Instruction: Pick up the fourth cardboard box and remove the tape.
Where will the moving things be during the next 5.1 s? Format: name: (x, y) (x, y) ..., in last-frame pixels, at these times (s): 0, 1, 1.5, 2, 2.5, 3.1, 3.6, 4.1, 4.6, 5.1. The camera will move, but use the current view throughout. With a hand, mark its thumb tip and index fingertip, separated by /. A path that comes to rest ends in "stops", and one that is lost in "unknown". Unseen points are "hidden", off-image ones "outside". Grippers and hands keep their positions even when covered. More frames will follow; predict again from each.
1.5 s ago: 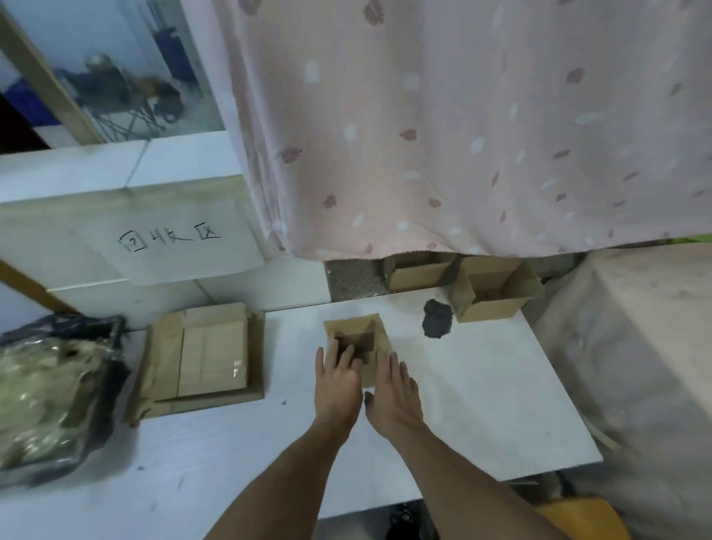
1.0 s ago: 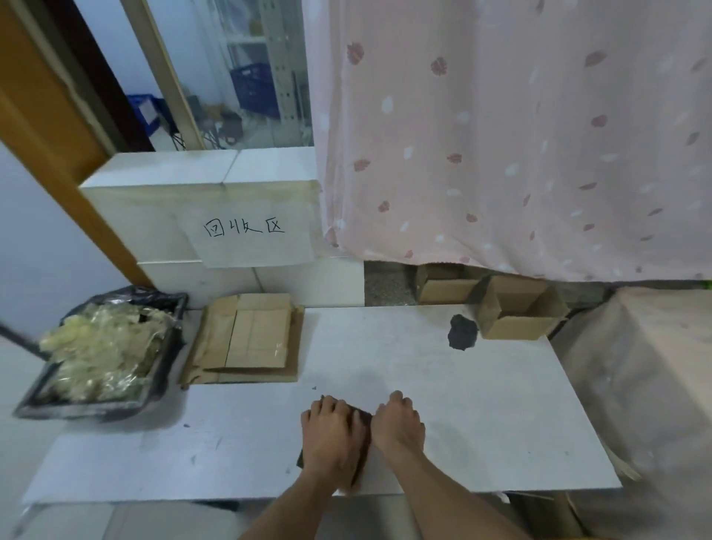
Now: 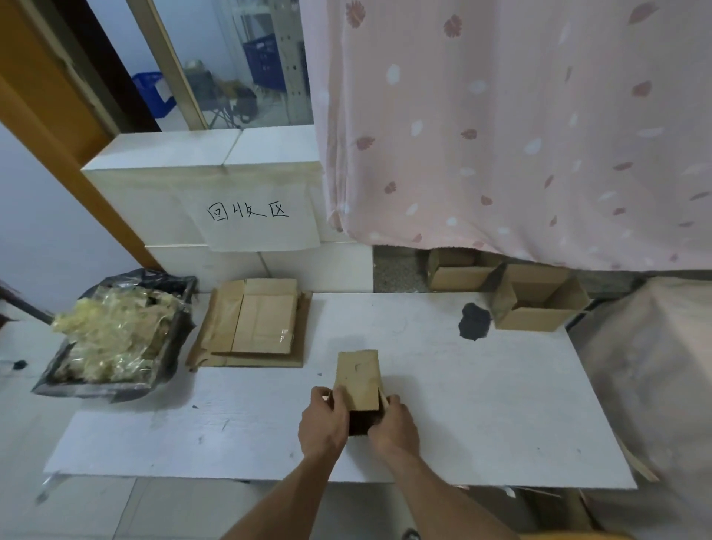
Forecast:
small brown cardboard box: (359, 392) (358, 390) (350, 402) (333, 416) (322, 434) (317, 427) (319, 428) (310, 438) (311, 437) (307, 433)
left hand: (337, 387)/(333, 395) (350, 402)/(347, 380) (369, 438)/(333, 387) (349, 432)/(309, 410) (329, 434)/(308, 409) (329, 444)/(309, 402) (331, 445)/(311, 406) (319, 444)/(306, 402) (317, 444)/(312, 398) (317, 455)/(312, 405)
right hand: (372, 421)/(383, 404) (354, 416)/(368, 376) (361, 401)/(367, 389) (344, 414)/(352, 400) (334, 411)/(333, 411) (334, 423)/(327, 416) (340, 417)/(338, 422) (341, 418)/(343, 433) (334, 419)/(341, 425) (333, 425)/(332, 433)

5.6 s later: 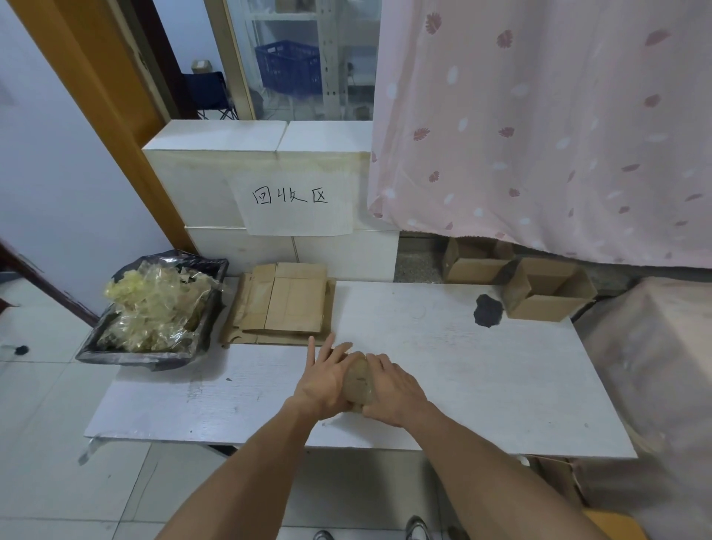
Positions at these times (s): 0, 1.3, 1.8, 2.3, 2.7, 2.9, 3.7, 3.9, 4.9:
small brown cardboard box: (356, 384) (364, 364) (361, 364) (367, 362) (362, 365) (364, 368) stops
left hand: (361, 401)/(360, 348) (367, 391)/(337, 365) (370, 387)/(338, 361) (373, 382)/(340, 352) (371, 386)/(344, 352) (371, 392)/(348, 356) stops
right hand: (359, 409)/(366, 361) (369, 384)/(380, 370) (347, 376)/(353, 354) (343, 368)/(347, 357) (345, 362)/(349, 354) (353, 366)/(354, 355) (362, 361)/(357, 357) (365, 365)/(358, 358) (356, 363)/(361, 356)

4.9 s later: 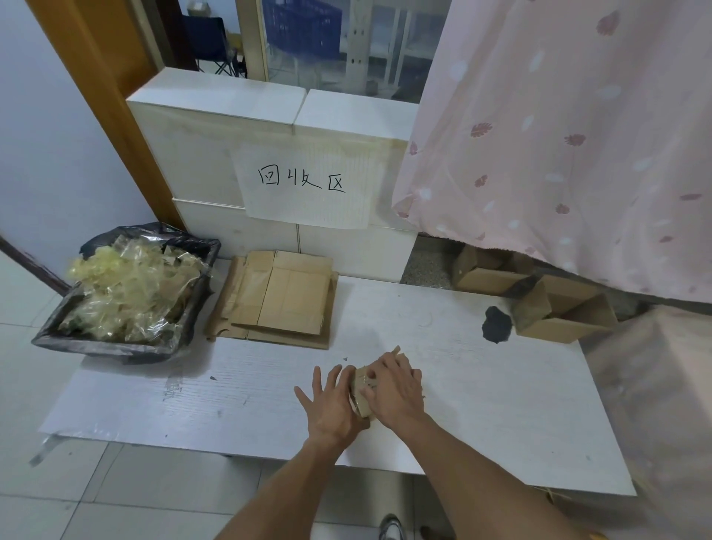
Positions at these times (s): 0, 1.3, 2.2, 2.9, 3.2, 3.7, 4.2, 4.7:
small brown cardboard box: (375, 387) (379, 387) (385, 384) (385, 379) (386, 377) (387, 377) (386, 376) (393, 363)
left hand: (374, 415)/(349, 365) (374, 416)/(350, 367) (371, 408)/(349, 367) (364, 410)/(348, 371) (366, 411)/(349, 374) (372, 408)/(349, 371) (365, 406)/(350, 369) (382, 389)/(365, 345)
right hand: (362, 381)/(367, 372) (368, 387)/(369, 368) (363, 376)/(366, 375) (366, 377)/(375, 375) (365, 376)/(374, 377) (361, 378)/(369, 377) (365, 380)/(366, 376) (400, 373)/(396, 369)

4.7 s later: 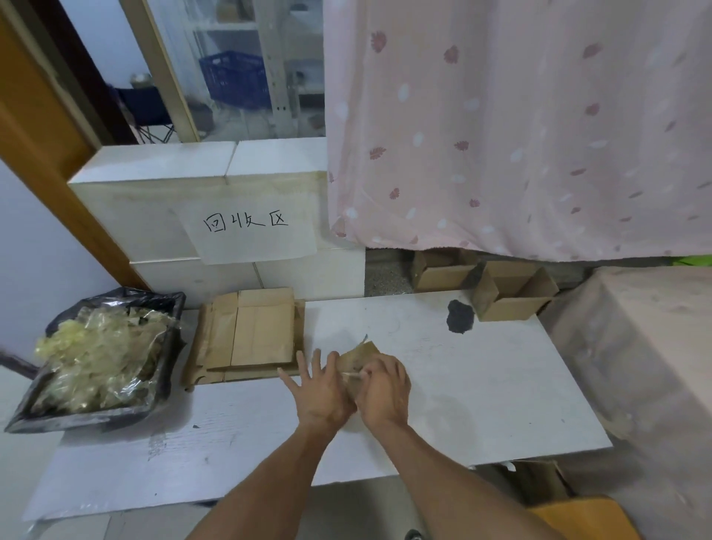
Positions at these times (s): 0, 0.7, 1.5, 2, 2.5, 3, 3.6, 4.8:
small brown cardboard box: (358, 370) (378, 386) (351, 414) (360, 408) (368, 408) (366, 407) (369, 405) (399, 403)
strip of clear packing tape: (352, 376) (384, 365) (360, 379) (345, 373) (358, 367) (355, 371) (295, 385) (315, 419)
left hand: (353, 396)/(332, 359) (387, 401)/(356, 366) (370, 407)/(352, 385) (342, 375)/(346, 383) (362, 364)/(366, 373) (344, 389)/(347, 382) (288, 406)/(285, 395) (286, 430)/(258, 409)
right hand: (364, 377)/(360, 374) (401, 361)/(393, 356) (406, 373)/(400, 369) (372, 403)/(370, 362) (370, 401)/(368, 357) (388, 411)/(386, 368) (400, 420)/(399, 369) (442, 417)/(438, 366)

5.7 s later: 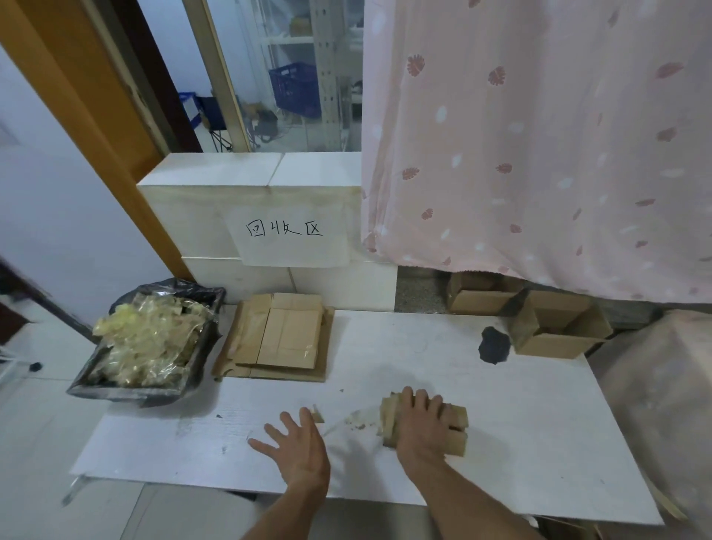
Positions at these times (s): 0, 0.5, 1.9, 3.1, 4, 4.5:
small brown cardboard box: (424, 425) (434, 410) (388, 430) (400, 444) (403, 435) (396, 436)
strip of clear packing tape: (347, 420) (338, 428) (343, 423) (372, 396) (390, 382) (371, 353)
left hand: (306, 447)/(300, 407) (300, 469)/(285, 444) (325, 444)/(333, 415) (362, 406)/(363, 403) (372, 391)/(372, 374) (360, 371)/(365, 362)
right hand: (409, 443)/(411, 397) (442, 442)/(448, 384) (367, 459)/(374, 401) (365, 446)/(387, 399) (382, 443)/(399, 395) (384, 447)/(399, 398)

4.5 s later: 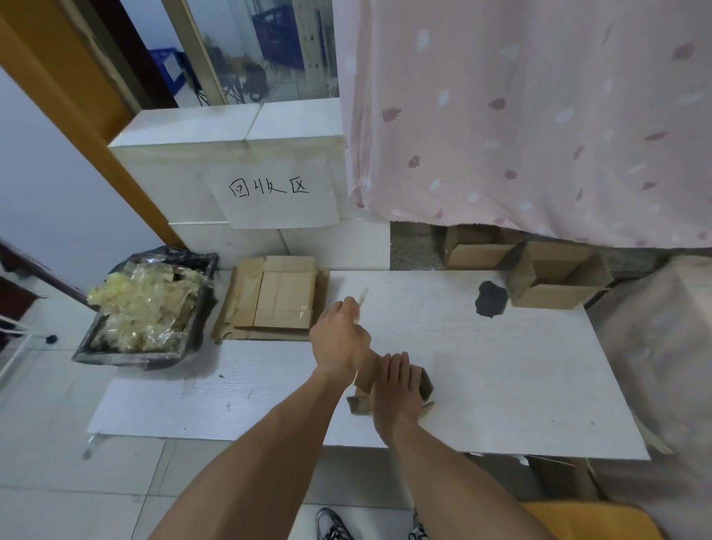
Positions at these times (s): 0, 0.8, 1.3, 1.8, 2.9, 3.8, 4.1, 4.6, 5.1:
small brown cardboard box: (389, 389) (392, 384) (395, 384) (398, 381) (409, 386) (403, 386) (412, 388) (394, 379) (404, 376)
strip of clear packing tape: (360, 310) (360, 308) (359, 307) (357, 305) (364, 345) (369, 374) (316, 370) (343, 367) (309, 383)
left hand: (350, 327)/(355, 318) (340, 317)/(348, 303) (343, 316)/(346, 295) (329, 311)/(342, 276) (370, 359)/(354, 353) (362, 385)/(368, 385) (305, 376)/(308, 372) (347, 370)/(335, 362) (315, 386)/(307, 363)
right hand: (378, 399)/(392, 353) (386, 400)/(396, 352) (389, 400)/(399, 353) (395, 400)/(405, 353) (398, 402)/(410, 357) (411, 409)/(409, 358) (416, 404)/(419, 358) (406, 390)/(406, 344) (321, 382)/(305, 351)

